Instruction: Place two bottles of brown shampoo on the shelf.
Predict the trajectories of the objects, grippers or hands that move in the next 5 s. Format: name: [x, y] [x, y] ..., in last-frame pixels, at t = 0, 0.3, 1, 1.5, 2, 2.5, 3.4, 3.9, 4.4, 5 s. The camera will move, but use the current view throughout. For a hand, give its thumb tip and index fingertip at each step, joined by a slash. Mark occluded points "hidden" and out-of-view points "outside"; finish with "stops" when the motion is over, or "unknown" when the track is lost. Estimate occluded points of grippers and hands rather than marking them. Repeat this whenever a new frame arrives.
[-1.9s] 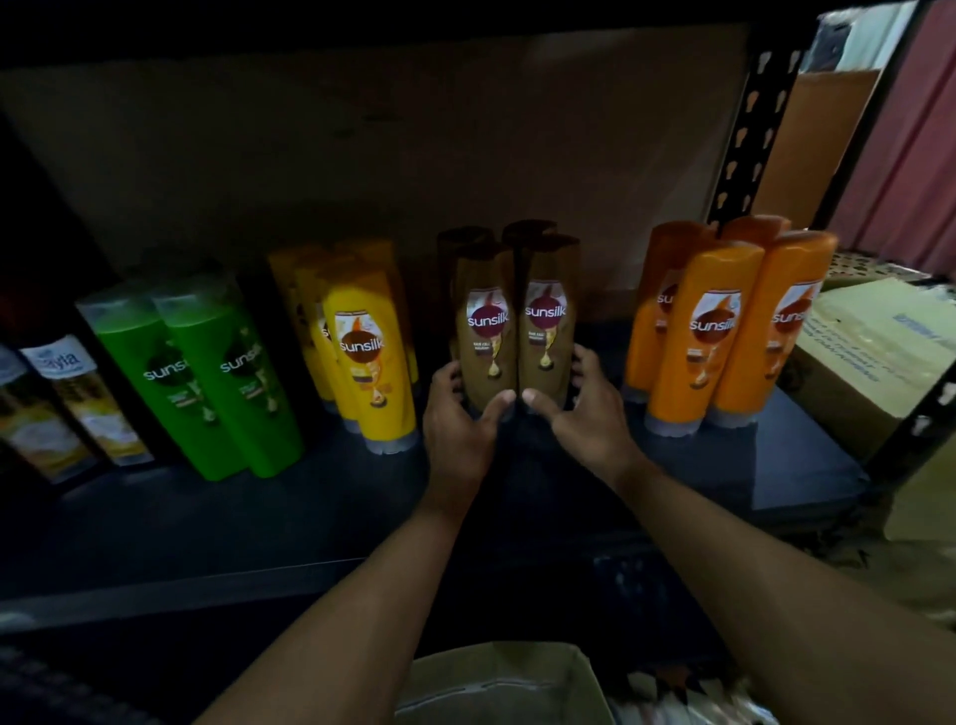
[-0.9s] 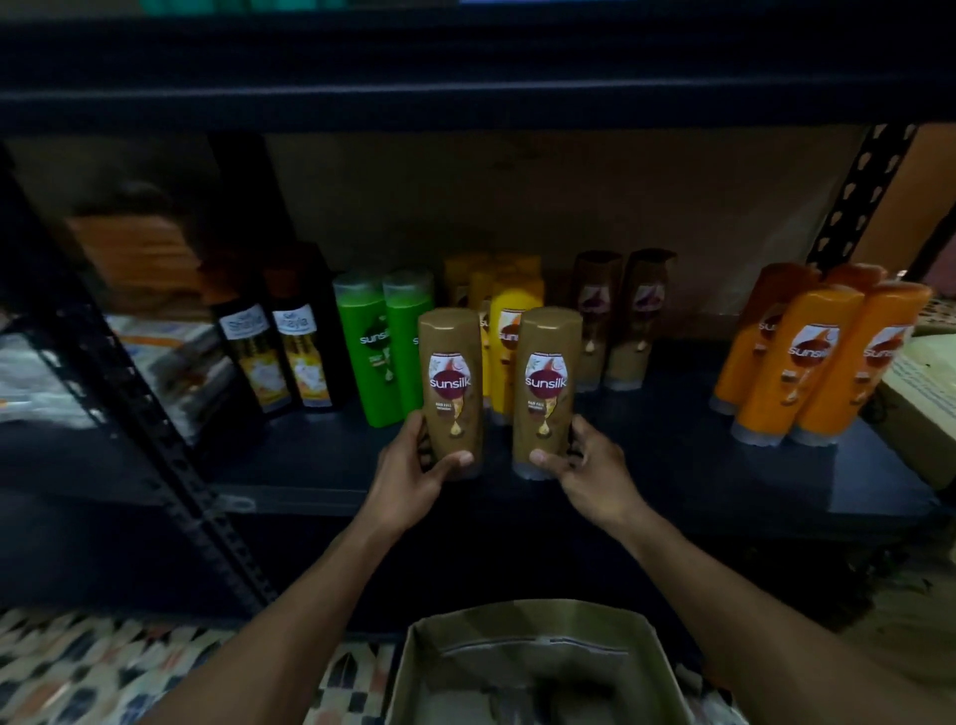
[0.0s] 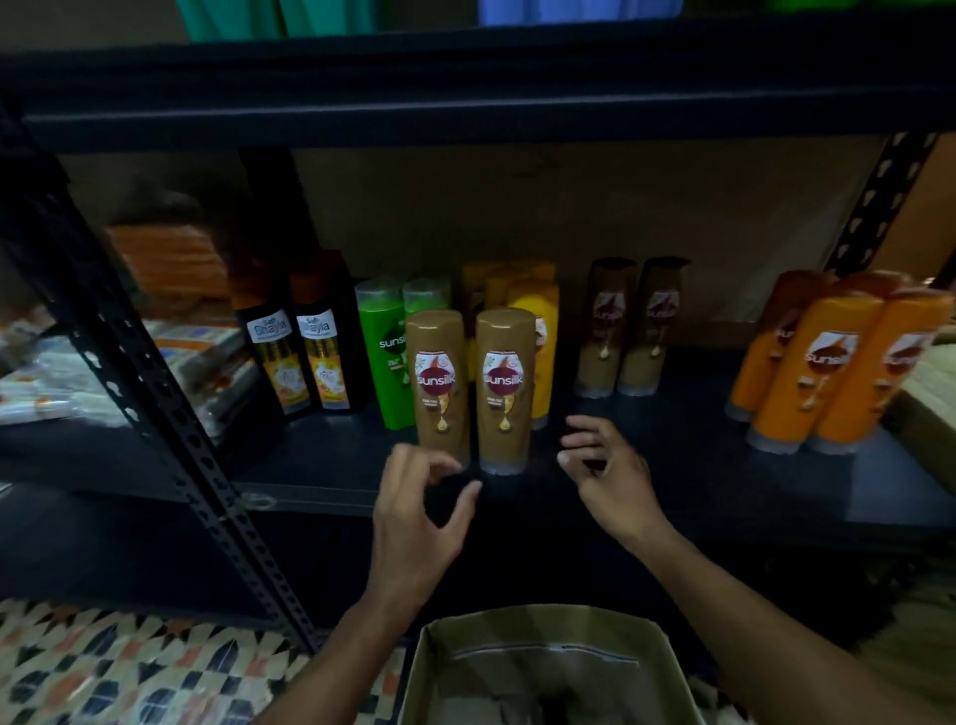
brown Sunsilk bottle: [605, 327] [605, 327] [605, 327] [629, 344] [631, 341] [636, 342] [637, 341] [640, 340] [645, 286] [645, 286]
brown Sunsilk bottle: [653, 326] [653, 326] [669, 326] [704, 337] [701, 336] [702, 337] [701, 338] [700, 339] [705, 286] [705, 286]
left hand: [474, 485]/[456, 467] [639, 456]/[627, 420] [611, 378]/[582, 351] [632, 401]/[602, 363] [637, 395]/[605, 366] [638, 397]/[608, 363] [640, 398]/[613, 366] [641, 405]/[607, 373] [623, 478]/[596, 427] [440, 450]/[396, 406]
right hand: [564, 456]/[569, 421] [656, 416]/[666, 388] [633, 376]/[656, 355] [657, 394]/[692, 359] [658, 394]/[689, 362] [662, 396]/[694, 364] [657, 397]/[690, 364] [657, 400]/[699, 364] [648, 466]/[684, 416] [474, 445]/[521, 408]

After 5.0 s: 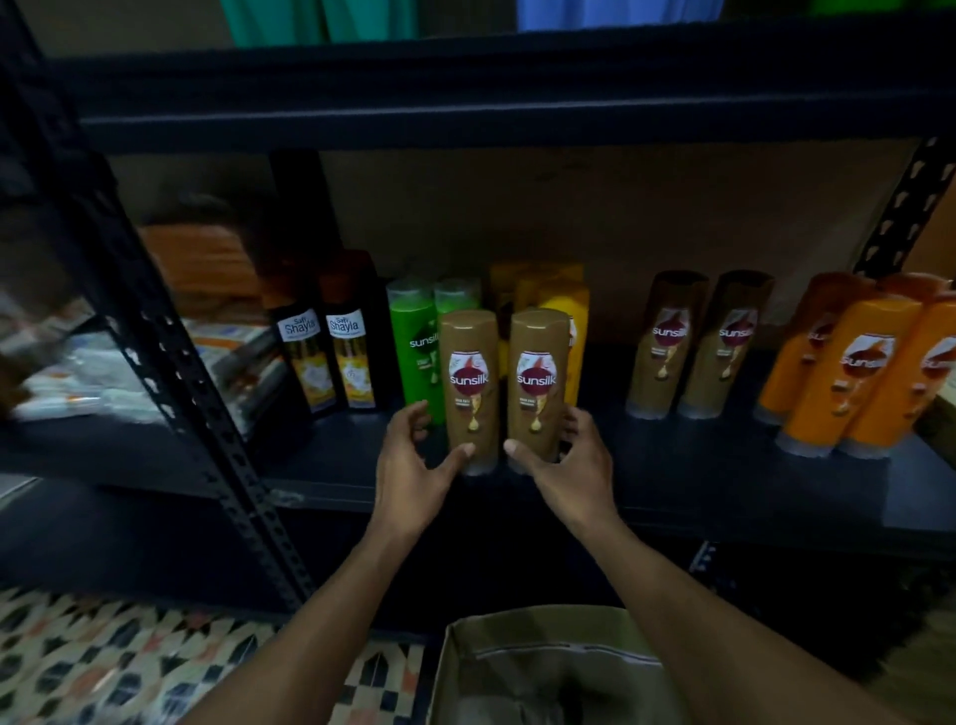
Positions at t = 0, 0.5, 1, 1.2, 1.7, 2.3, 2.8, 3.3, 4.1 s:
brown Sunsilk bottle: [471, 392] [535, 393] [665, 378] [677, 374] [682, 371] stops
brown Sunsilk bottle: [536, 390] [617, 394] [747, 377] [752, 374] stops
left hand: [472, 449]/[427, 405] [550, 457]/[531, 419] [670, 438]/[648, 403] [685, 433]/[659, 398] [688, 436]/[669, 405] [685, 435]/[667, 399] [680, 430]/[655, 394] stops
right hand: [506, 445]/[551, 409] [582, 449]/[609, 422] [702, 429]/[748, 397] [710, 423]/[747, 394] [711, 421]/[754, 391] [710, 423]/[744, 391] stops

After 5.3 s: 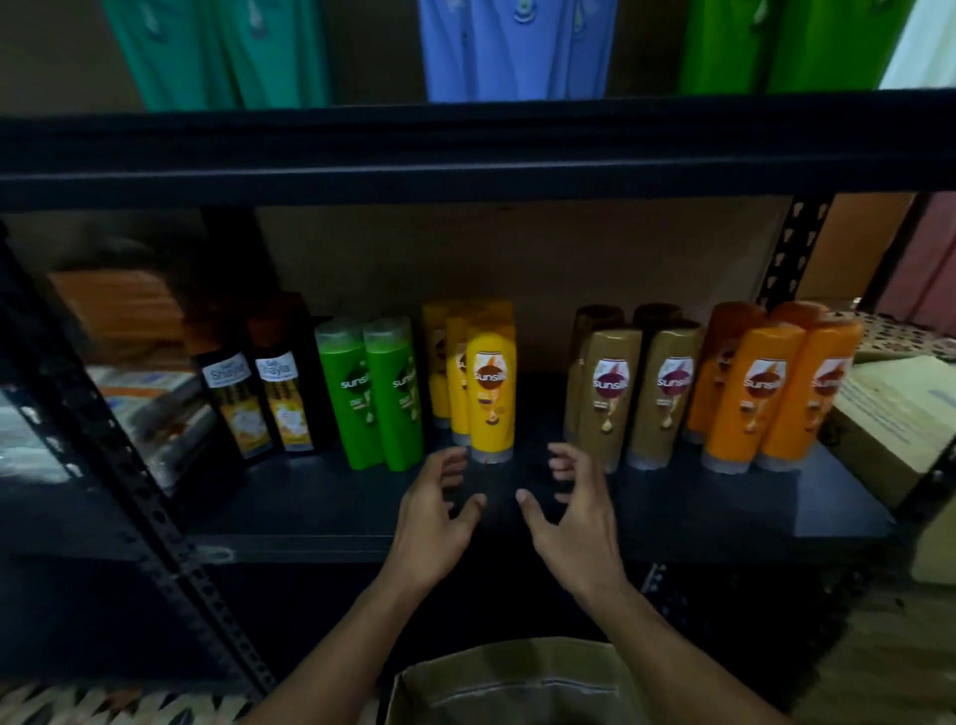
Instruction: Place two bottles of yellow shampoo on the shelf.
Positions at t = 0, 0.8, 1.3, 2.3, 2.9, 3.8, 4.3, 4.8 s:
yellow Sunsilk bottle: [491, 396] [503, 392] [529, 410] [761, 436] stops
yellow Sunsilk bottle: [462, 374] [465, 370] [470, 379] [679, 432] stops
yellow Sunsilk bottle: [438, 362] [438, 362] [438, 362] [438, 362] [438, 362] [438, 362] [453, 357] [464, 378]
yellow Sunsilk bottle: [497, 317] [497, 317] [497, 317] [497, 317] [497, 317] [497, 317] [495, 357] [518, 373]
left hand: [481, 496]/[465, 447] [472, 432]/[449, 404] [483, 432]/[460, 415] [677, 501]/[654, 463] [681, 525]/[626, 460] [473, 405]/[421, 389] [469, 396]/[445, 385] [484, 423]/[453, 396]
right hand: [519, 495]/[550, 449] [474, 439]/[503, 415] [499, 466]/[527, 442] [713, 492]/[740, 454] [724, 531]/[800, 473] [496, 442]/[531, 401] [482, 410]/[504, 396] [493, 428]/[534, 390]

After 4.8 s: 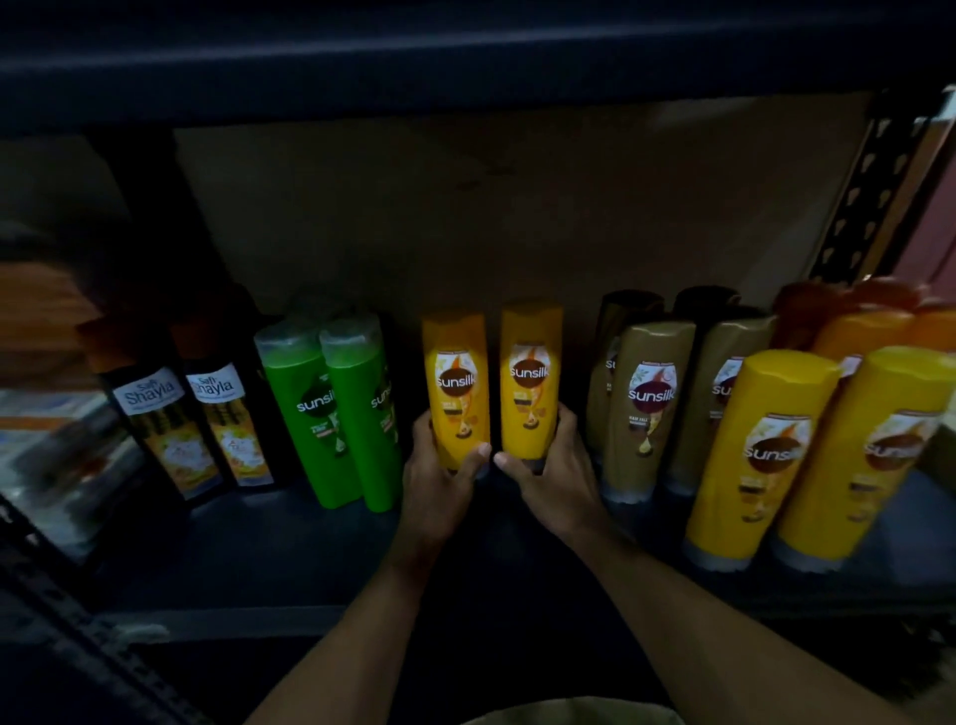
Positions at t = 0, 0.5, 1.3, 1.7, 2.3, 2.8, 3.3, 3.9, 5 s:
yellow Sunsilk bottle: [866, 459] [866, 459] [866, 459] [866, 459] [866, 459] [866, 459] [866, 459] [866, 459] [599, 476]
yellow Sunsilk bottle: [759, 459] [759, 459] [759, 459] [759, 459] [759, 459] [759, 459] [759, 459] [759, 459] [478, 482]
yellow Sunsilk bottle: [459, 392] [462, 392] [474, 389] [477, 388] [478, 387] [475, 388] [473, 319] stops
yellow Sunsilk bottle: [529, 384] [536, 382] [543, 382] [544, 382] [545, 381] [543, 382] [546, 315] stops
left hand: [486, 445]/[446, 410] [491, 449]/[453, 416] [502, 446]/[464, 417] [504, 448]/[467, 416] [505, 448]/[467, 418] [503, 452]/[462, 420] [499, 534]/[448, 481] [768, 572]/[684, 486] [517, 567]/[473, 496]
right hand: [496, 451]/[546, 400] [512, 445]/[547, 410] [515, 442]/[561, 409] [517, 441]/[559, 409] [515, 442]/[557, 408] [522, 446]/[566, 408] [544, 548]/[566, 469] [841, 553]/[920, 509] [559, 570]/[593, 516]

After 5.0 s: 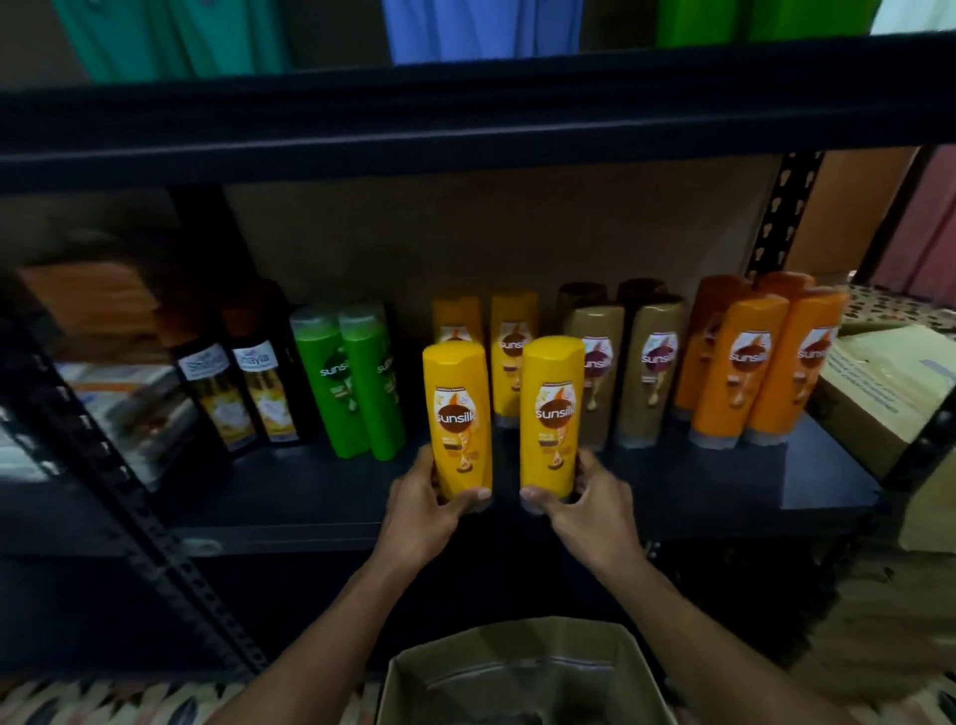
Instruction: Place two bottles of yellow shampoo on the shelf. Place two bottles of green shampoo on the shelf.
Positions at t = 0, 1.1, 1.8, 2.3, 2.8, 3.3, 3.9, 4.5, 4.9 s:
yellow Sunsilk bottle: [551, 423] [522, 384] stops
yellow Sunsilk bottle: [459, 426] [454, 390] [462, 384] stops
left hand: [488, 490]/[457, 441] [480, 448]/[455, 425] [487, 437]/[454, 417] [486, 437]/[461, 412] [488, 444]/[462, 411] [489, 443]/[465, 413] [489, 443]/[462, 415] [481, 455]/[446, 422] [395, 490]/[369, 450]
right hand: [520, 492]/[549, 456] [497, 435]/[531, 410] [499, 438]/[533, 405] [503, 435]/[534, 409] [505, 435]/[535, 407] [505, 433]/[533, 411] [504, 435]/[535, 408] [500, 456]/[550, 415] [460, 500]/[473, 455]

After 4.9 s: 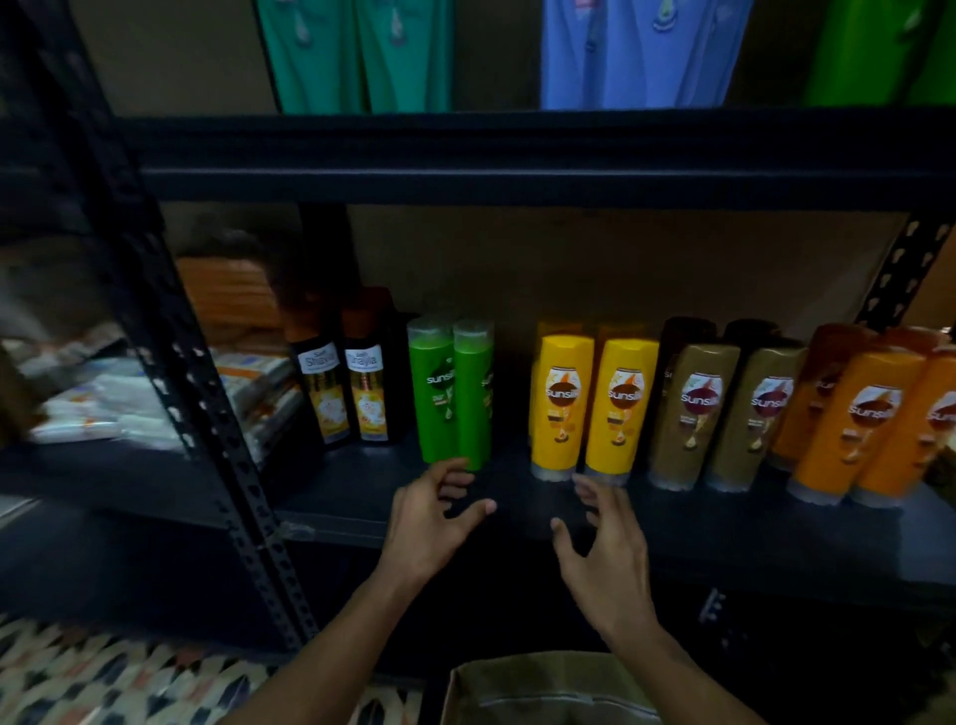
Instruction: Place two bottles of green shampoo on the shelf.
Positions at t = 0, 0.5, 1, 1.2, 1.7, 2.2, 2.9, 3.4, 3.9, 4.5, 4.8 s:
green Sunsilk bottle: [435, 390] [435, 390] [435, 389] [430, 404] [515, 446] [662, 447] stops
green Sunsilk bottle: [474, 393] [474, 393] [480, 393] [484, 406] [595, 451] [738, 454] stops
green Sunsilk bottle: hidden hidden hidden [448, 372] [448, 372] [448, 372] [448, 372] [448, 372] [464, 368] [492, 373] [494, 374]
left hand: [492, 503]/[466, 460] [439, 438]/[412, 407] [428, 440]/[427, 415] [420, 457]/[423, 428] [501, 500]/[503, 464] [639, 501]/[644, 466] [523, 512]/[513, 467] [410, 433]/[414, 411] [414, 437]/[420, 399] [461, 401]/[440, 384] [446, 423]/[424, 395]
right hand: [555, 521]/[571, 477] [450, 463]/[495, 415] [446, 457]/[485, 421] [446, 473]/[488, 438] [554, 523]/[597, 485] [686, 524]/[731, 487] [594, 570]/[606, 527] [434, 436]/[483, 397] [436, 418]/[477, 401] [464, 416]/[506, 399] [466, 415]/[509, 399]

